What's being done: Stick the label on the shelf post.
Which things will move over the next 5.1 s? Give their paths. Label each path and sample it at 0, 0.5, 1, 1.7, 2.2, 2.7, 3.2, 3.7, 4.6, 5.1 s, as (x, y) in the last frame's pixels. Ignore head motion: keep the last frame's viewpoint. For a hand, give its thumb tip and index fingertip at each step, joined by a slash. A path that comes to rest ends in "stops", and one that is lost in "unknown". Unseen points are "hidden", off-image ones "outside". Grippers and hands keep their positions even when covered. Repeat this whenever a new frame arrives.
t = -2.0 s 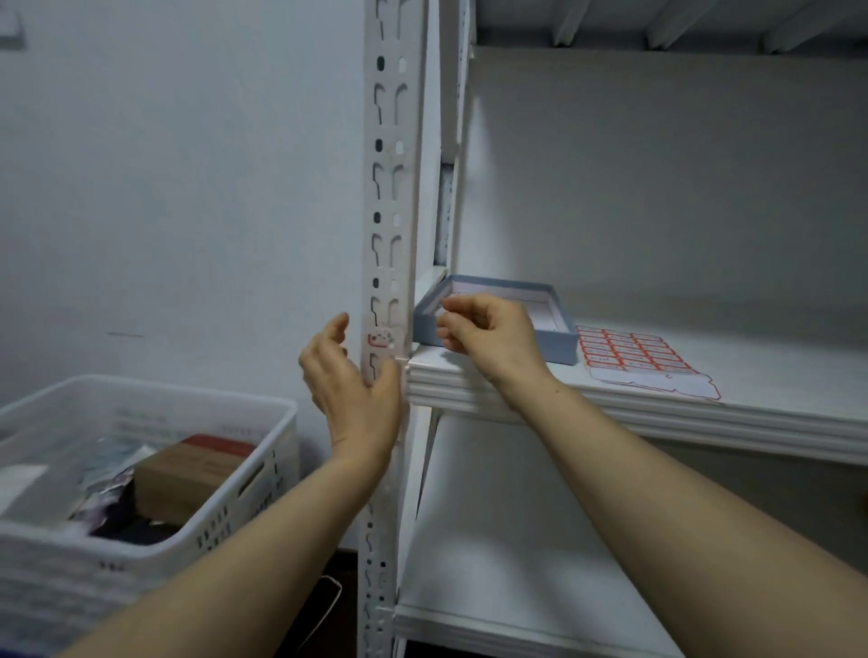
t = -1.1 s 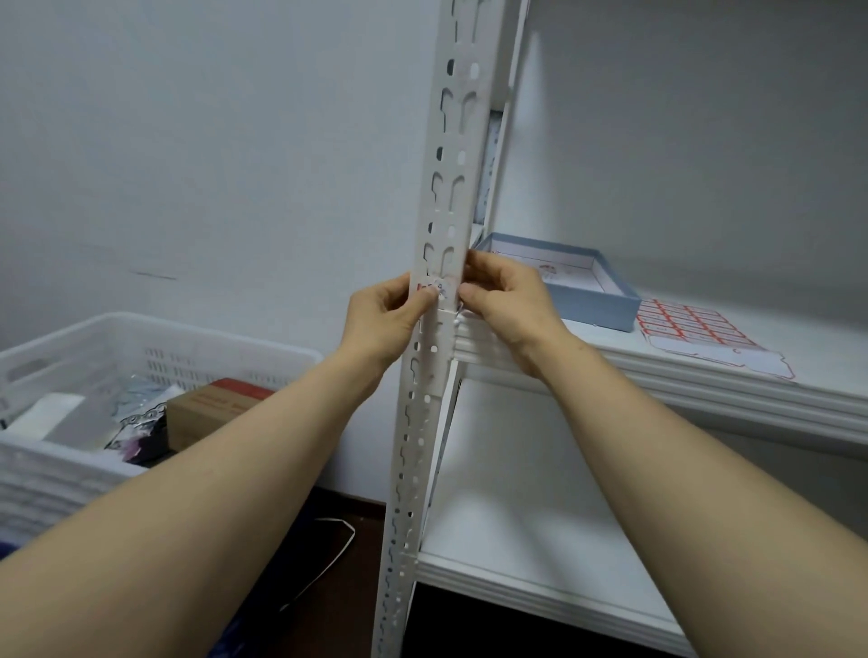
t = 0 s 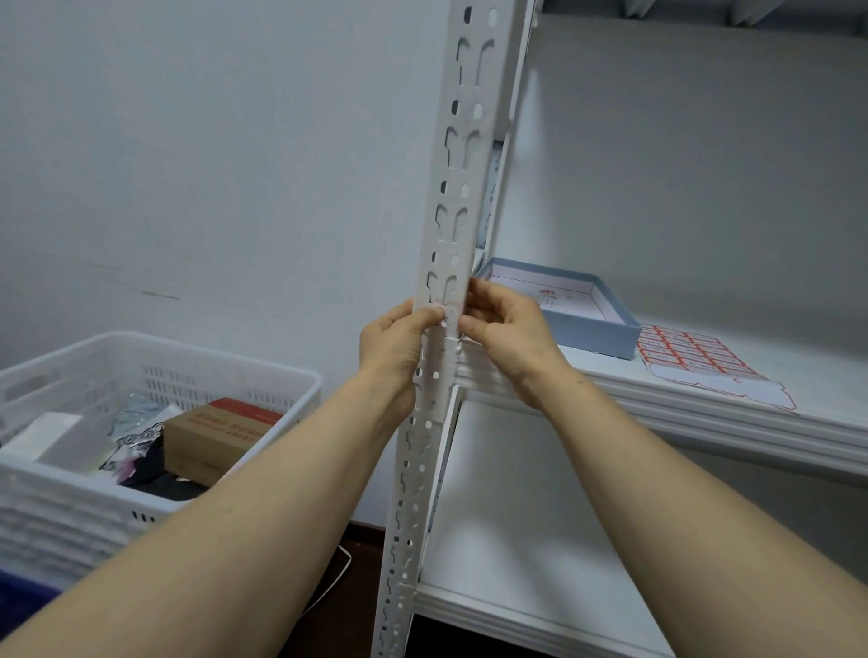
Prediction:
left hand: (445, 315)/(452, 299) (443, 319)/(447, 309) (447, 315)/(453, 302) (441, 305)/(445, 301) (437, 307)/(444, 297) (440, 317)/(444, 297) (440, 335)/(448, 301) (438, 325)/(441, 302) (436, 333)/(446, 303) (427, 314)/(439, 305)
right hand: (457, 322)/(447, 282) (456, 325)/(445, 286) (459, 327)/(448, 285) (462, 327)/(449, 283) (466, 328)/(452, 284) (468, 332)/(453, 283) stops

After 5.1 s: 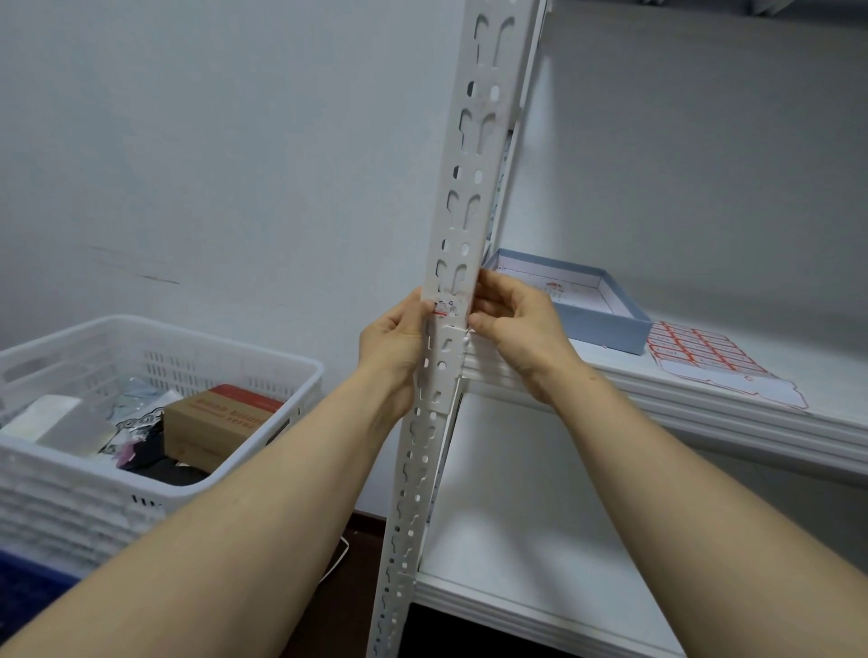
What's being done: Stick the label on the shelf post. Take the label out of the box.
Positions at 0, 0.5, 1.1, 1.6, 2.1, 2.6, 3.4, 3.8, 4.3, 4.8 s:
left hand: (434, 304)/(447, 295) (446, 300)/(458, 290) (416, 307)/(453, 294) (420, 296)/(437, 302) (414, 302)/(423, 309) (408, 304)/(422, 307) (418, 263)/(412, 246) (439, 308)/(458, 293) (447, 321)/(450, 294) (446, 316)/(445, 289)
right hand: (477, 326)/(459, 276) (477, 325)/(460, 273) (453, 296)/(457, 292) (444, 268)/(453, 301) (445, 273)/(442, 294) (441, 299)/(430, 288) (572, 215)/(568, 246) (563, 271)/(561, 261) (468, 306)/(469, 262) (466, 313)/(459, 264)

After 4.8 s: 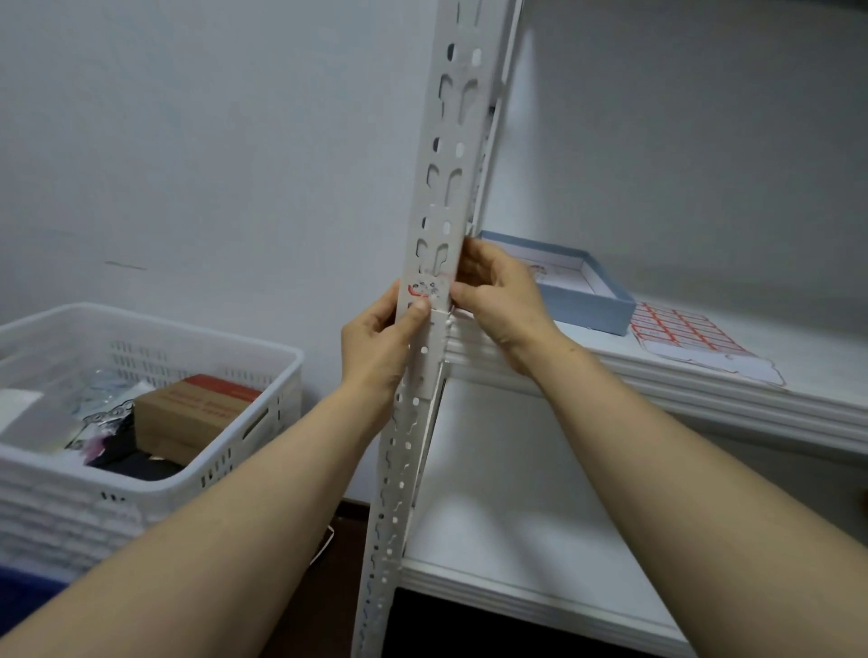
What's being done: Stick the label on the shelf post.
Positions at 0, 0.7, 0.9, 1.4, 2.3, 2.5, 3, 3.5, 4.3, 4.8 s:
left hand: (429, 300)/(428, 271) (432, 302)/(426, 274) (434, 304)/(430, 277) (432, 293)/(426, 279) (409, 284)/(437, 289) (408, 287)/(433, 288) (403, 289)/(425, 287) stops
right hand: (450, 296)/(441, 245) (450, 295)/(441, 248) (450, 293)/(441, 245) (446, 290)/(442, 242) (452, 278)/(469, 257) (430, 286)/(440, 288) (434, 273)/(425, 288) (428, 267)/(422, 289) (424, 267)/(421, 283) (423, 273)/(416, 287)

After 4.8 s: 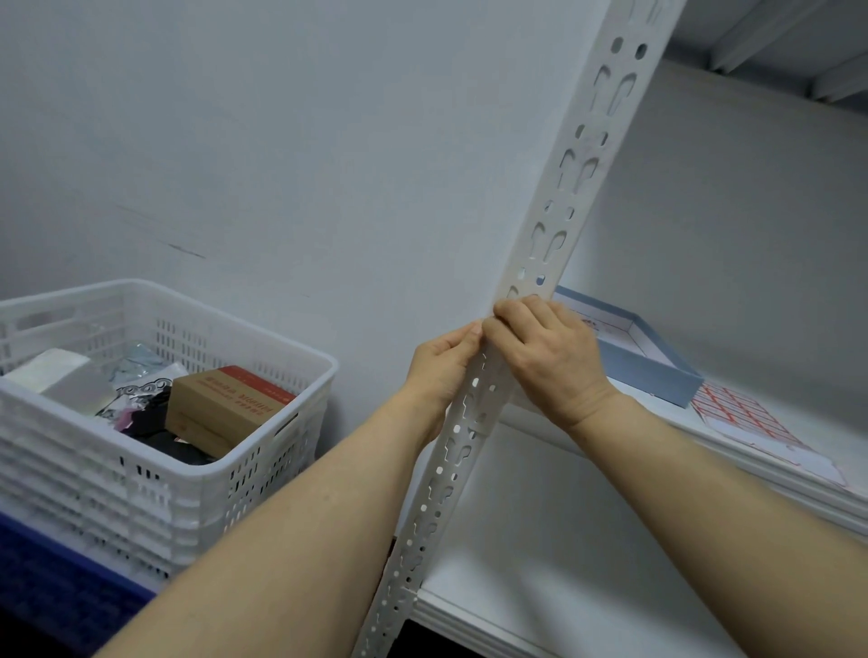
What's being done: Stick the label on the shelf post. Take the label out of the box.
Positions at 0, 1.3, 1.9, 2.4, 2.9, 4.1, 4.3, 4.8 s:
small red-and-white label: hidden (498, 333) (546, 324) (674, 294) (688, 291) (652, 312) (651, 324) hidden
left hand: (483, 331)/(498, 326) (485, 326)/(499, 334) (483, 330)/(492, 331) (602, 296)/(621, 270) (673, 282)/(675, 268) (621, 294)/(656, 294) (620, 297)/(652, 296) (634, 292)/(640, 269)
right hand: (510, 316)/(499, 328) (517, 320)/(508, 312) (552, 318)/(552, 326) (693, 256)/(681, 290) (698, 298)/(706, 279) (685, 332)/(658, 304) (655, 323)/(662, 316) (656, 305)/(640, 291)

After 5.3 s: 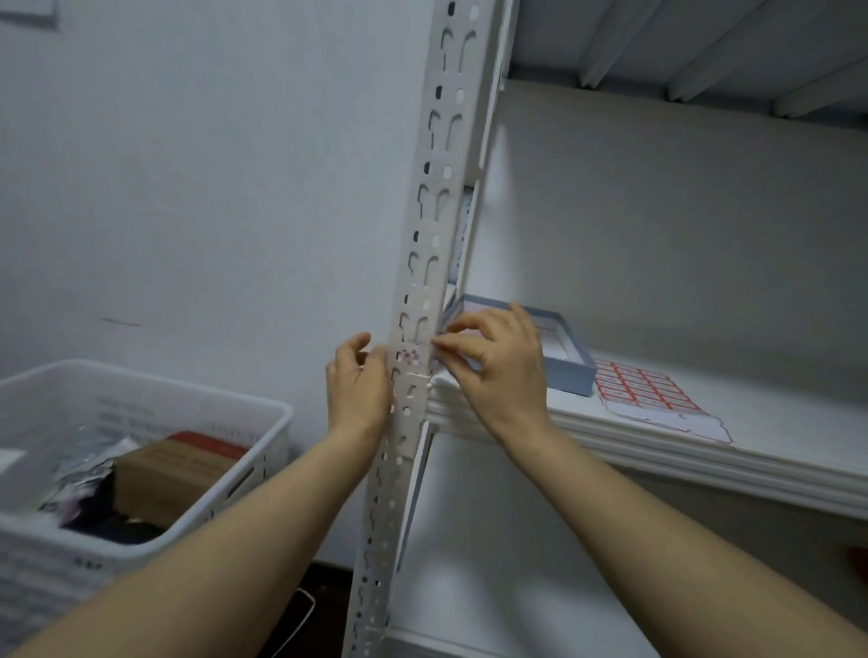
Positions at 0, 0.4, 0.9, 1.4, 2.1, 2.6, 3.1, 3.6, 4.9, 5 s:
tiny white label scrap: (408, 357) (408, 357) hidden hidden hidden hidden hidden hidden (544, 307) (556, 296)
left hand: (376, 347)/(372, 336) (387, 337)/(408, 336) (385, 336)/(407, 345) (385, 341)/(409, 352) (386, 342)/(410, 348) (384, 336)/(409, 339) (382, 342)/(409, 352) (383, 339)/(409, 355) (500, 311)/(510, 282) (523, 298)/(528, 268)
right hand: (437, 344)/(435, 339) (419, 345)/(421, 349) (433, 333)/(428, 358) (399, 334)/(410, 350) (409, 322)/(410, 346) (414, 323)/(417, 349) (410, 334)/(413, 358) (426, 352)/(416, 368) (534, 275)/(543, 308) (545, 283)/(550, 302)

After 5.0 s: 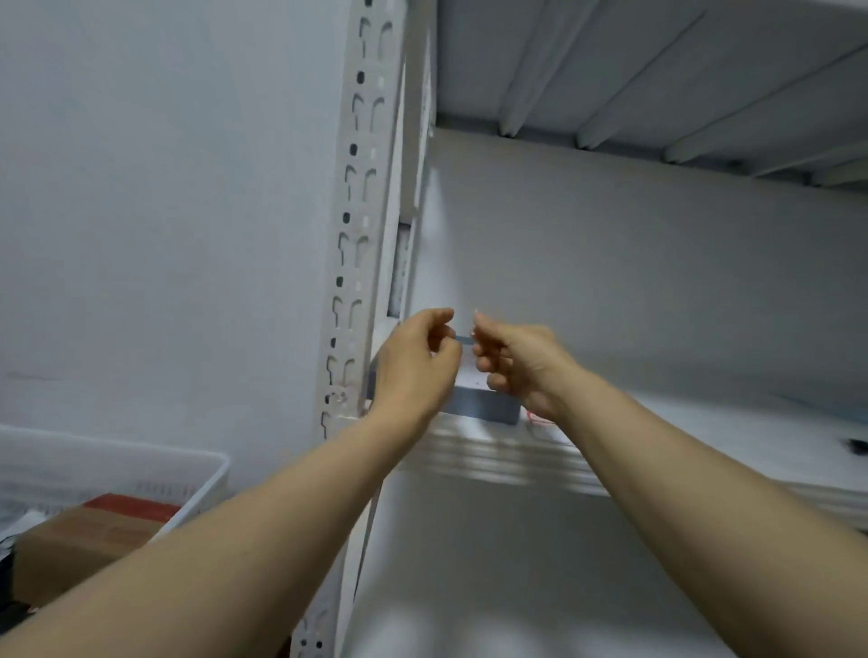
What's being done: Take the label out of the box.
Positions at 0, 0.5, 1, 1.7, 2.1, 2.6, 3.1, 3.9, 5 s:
tiny white label scrap: (477, 332) (496, 327) (498, 326) (500, 315) (490, 316) (496, 338) (486, 341) (494, 353) hidden
left hand: (446, 336)/(451, 307) (505, 332)/(503, 296) (494, 315)/(496, 316) (499, 303)/(499, 301) (487, 306)/(484, 330) (470, 331)/(462, 355) (483, 340)/(468, 366) (478, 362)/(462, 364) (337, 419)/(296, 386)
right hand: (467, 320)/(472, 339) (502, 335)/(494, 335) (496, 332)/(504, 333) (491, 321)/(495, 327) (489, 319)/(492, 326) (500, 336)/(496, 347) (493, 339)/(495, 356) (501, 353)/(497, 358) (371, 405)/(372, 361)

